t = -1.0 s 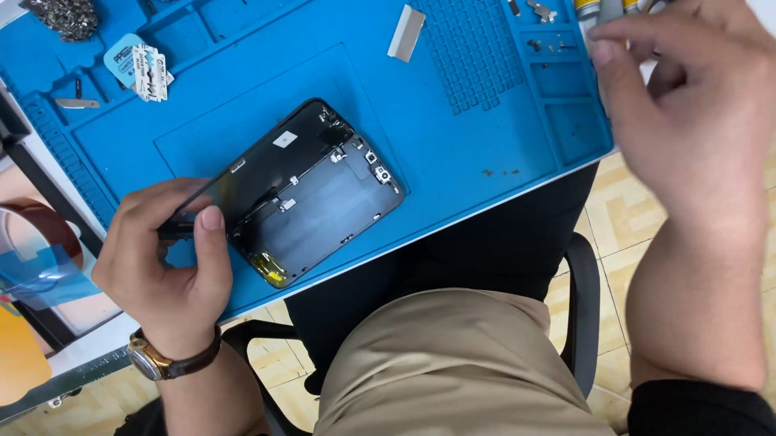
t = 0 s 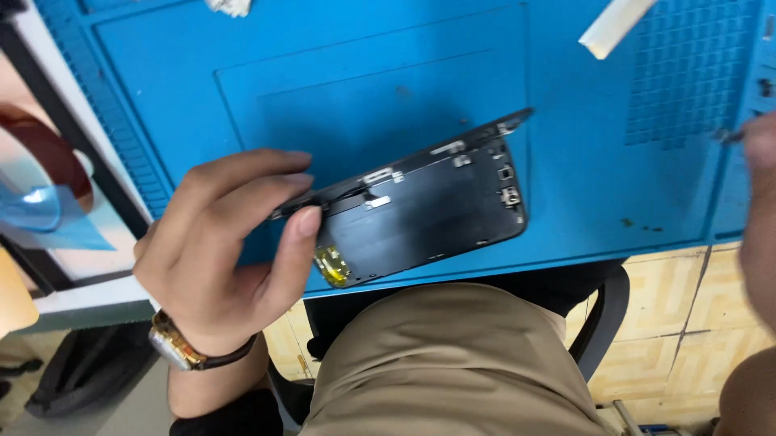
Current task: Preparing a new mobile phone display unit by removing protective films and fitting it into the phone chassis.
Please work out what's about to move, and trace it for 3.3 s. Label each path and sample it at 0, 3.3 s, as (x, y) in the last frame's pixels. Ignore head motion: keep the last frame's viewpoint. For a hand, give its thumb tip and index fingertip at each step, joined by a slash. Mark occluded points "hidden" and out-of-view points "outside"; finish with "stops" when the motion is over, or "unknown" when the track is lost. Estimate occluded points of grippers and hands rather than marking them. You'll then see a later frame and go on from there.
black phone display panel: (406, 163) (292, 198)
thin metal tool: (731, 136) (566, 260)
left hand: (309, 203)/(299, 182) (256, 235)/(287, 238)
right hand: (711, 160)/(699, 162) (604, 264)/(588, 249)

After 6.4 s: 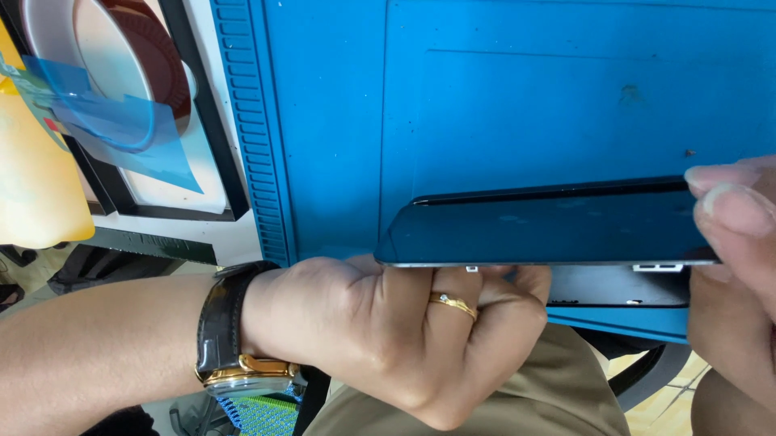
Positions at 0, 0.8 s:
left hand: (529, 272)/(465, 298) (550, 286)/(456, 310)
right hand: (683, 289)/(703, 202) (698, 285)/(720, 191)

